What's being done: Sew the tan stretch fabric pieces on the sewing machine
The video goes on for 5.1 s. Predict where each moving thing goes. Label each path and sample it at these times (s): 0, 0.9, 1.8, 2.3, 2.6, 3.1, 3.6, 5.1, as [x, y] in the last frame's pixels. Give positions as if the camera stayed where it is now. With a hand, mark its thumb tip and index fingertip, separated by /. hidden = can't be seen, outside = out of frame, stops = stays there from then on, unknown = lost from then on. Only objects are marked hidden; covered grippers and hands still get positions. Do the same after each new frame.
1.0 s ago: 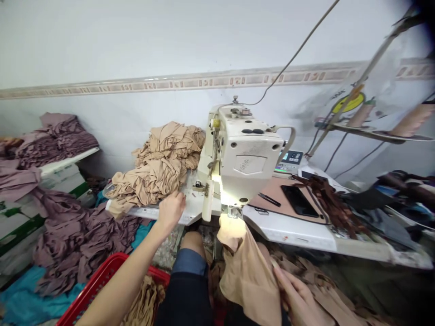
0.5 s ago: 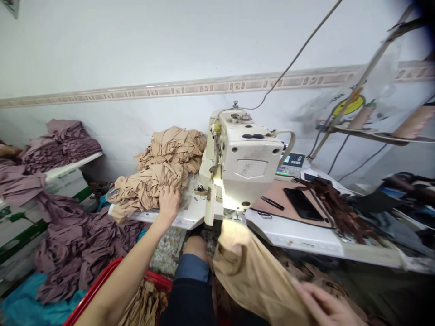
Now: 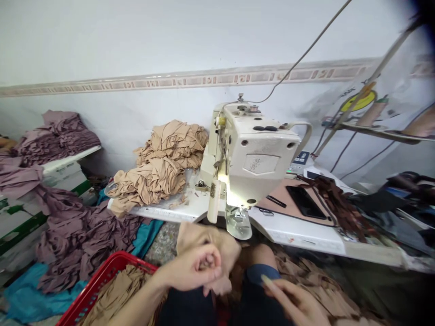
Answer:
tan stretch fabric piece: [212, 248] [243, 305] [233, 260] [244, 244] [246, 241] [216, 236] [236, 270] [245, 259]
left hand: [223, 272]/[219, 272] [240, 290]/[231, 294] [226, 235]/[228, 246] [234, 213]/[227, 212] [237, 210]/[227, 208] [203, 219]/[198, 219] [223, 259]/[216, 267] [232, 233]/[229, 242]

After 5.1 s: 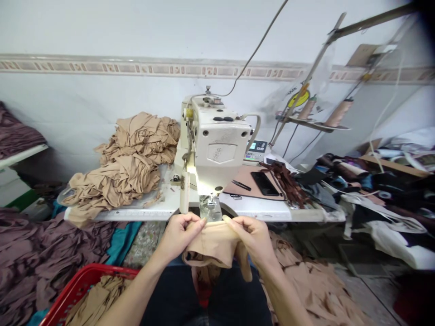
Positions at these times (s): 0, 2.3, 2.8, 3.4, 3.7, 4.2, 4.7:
tan stretch fabric piece: hidden [146, 167] [198, 256] [209, 281] [214, 271] [206, 267] [207, 243]
left hand: [204, 221]/[202, 231] [155, 179]/[155, 179] [202, 269]/[195, 271] [197, 281]/[188, 281] [213, 263]/[205, 273] [200, 248]/[206, 249] [203, 221]/[202, 230]

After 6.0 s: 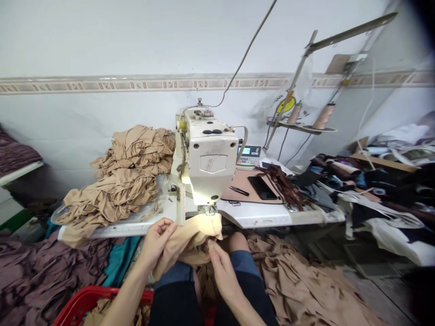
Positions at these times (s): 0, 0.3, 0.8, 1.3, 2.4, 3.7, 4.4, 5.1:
tan stretch fabric piece: [190, 238] [195, 255] outside [216, 288] [215, 258] [227, 258] hidden hidden
tan stretch fabric piece: hidden hidden hidden hidden hidden [105, 200] [148, 210] [216, 290]
left hand: [177, 225]/[175, 230] [187, 240]/[189, 247] [233, 319]/[227, 307] [209, 270]/[215, 261] [201, 232]/[202, 243] [114, 205]/[117, 196] [153, 219]/[146, 218] [205, 286]/[198, 293]
right hand: [209, 248]/[200, 250] [206, 248]/[205, 261] outside [223, 265]/[227, 277] [223, 227]/[224, 236] [252, 254]/[248, 257] [280, 257]/[284, 272] [212, 285]/[213, 287]

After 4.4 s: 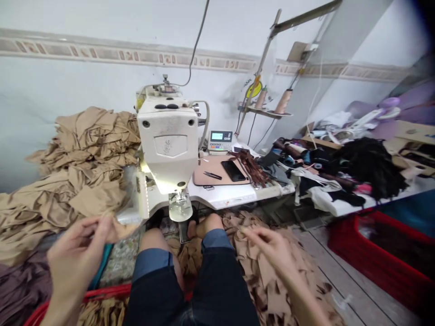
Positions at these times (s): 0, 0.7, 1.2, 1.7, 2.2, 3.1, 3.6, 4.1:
tan stretch fabric piece: [105, 208] [190, 272] [188, 268] [184, 245] [189, 230] [166, 231] [177, 257] [204, 302]
left hand: [112, 218]/[105, 217] [179, 271]/[173, 279] [176, 255]/[182, 253] [170, 226]/[175, 234] [173, 205]/[166, 209] [149, 219]/[144, 227] [169, 247]/[166, 258] [199, 274]/[190, 291]
right hand: [245, 231]/[249, 242] [186, 269]/[188, 269] [195, 248]/[200, 258] [197, 220]/[198, 227] [199, 203]/[201, 211] [195, 231]/[192, 243] [183, 247]/[188, 253] [197, 291]/[207, 293]

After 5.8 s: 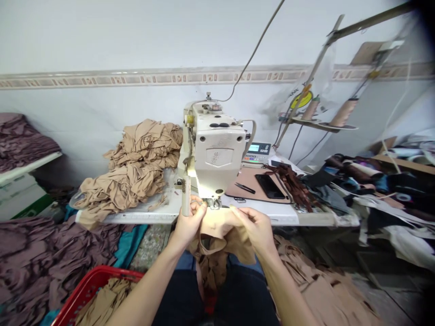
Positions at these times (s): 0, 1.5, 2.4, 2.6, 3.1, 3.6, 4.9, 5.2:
tan stretch fabric piece: hidden [202, 267] [215, 277] [214, 266] [211, 248] [215, 231] [212, 266] [223, 300]
left hand: [207, 203]/[200, 203] [201, 242]/[198, 240] [206, 259]/[210, 255] [201, 252]/[207, 258] [203, 223]/[200, 236] [206, 206]/[201, 205] [202, 253]/[198, 260] [222, 290]/[225, 275]
right hand: [232, 208]/[232, 215] [222, 276]/[227, 281] [222, 256]/[225, 270] [224, 252]/[225, 265] [222, 223]/[222, 231] [228, 208]/[227, 215] [219, 253]/[227, 268] [222, 305]/[248, 300]

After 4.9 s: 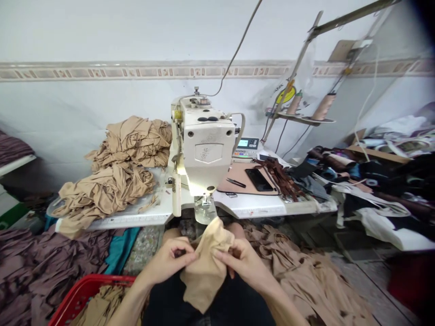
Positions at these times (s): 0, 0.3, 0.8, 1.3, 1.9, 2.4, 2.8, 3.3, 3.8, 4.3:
tan stretch fabric piece: [207, 264] [219, 297] [213, 276] [209, 256] [210, 236] [210, 229] [216, 246] [235, 253] hidden hidden
tan stretch fabric piece: hidden hidden hidden hidden hidden hidden hidden [134, 182] [168, 217] [191, 296]
left hand: [196, 252]/[193, 259] [217, 287]/[220, 271] [203, 259]/[208, 252] [196, 233]/[199, 243] [198, 208]/[192, 209] [195, 202]/[192, 202] [153, 197]/[156, 194] [144, 187]/[143, 189] [185, 246]/[186, 241] [190, 276]/[192, 276]
right hand: [213, 251]/[222, 264] [219, 302]/[243, 294] [220, 253]/[226, 264] [223, 232]/[224, 242] [223, 209]/[223, 214] [228, 214]/[228, 221] [242, 248]/[239, 264] [251, 255]/[253, 264] unknown

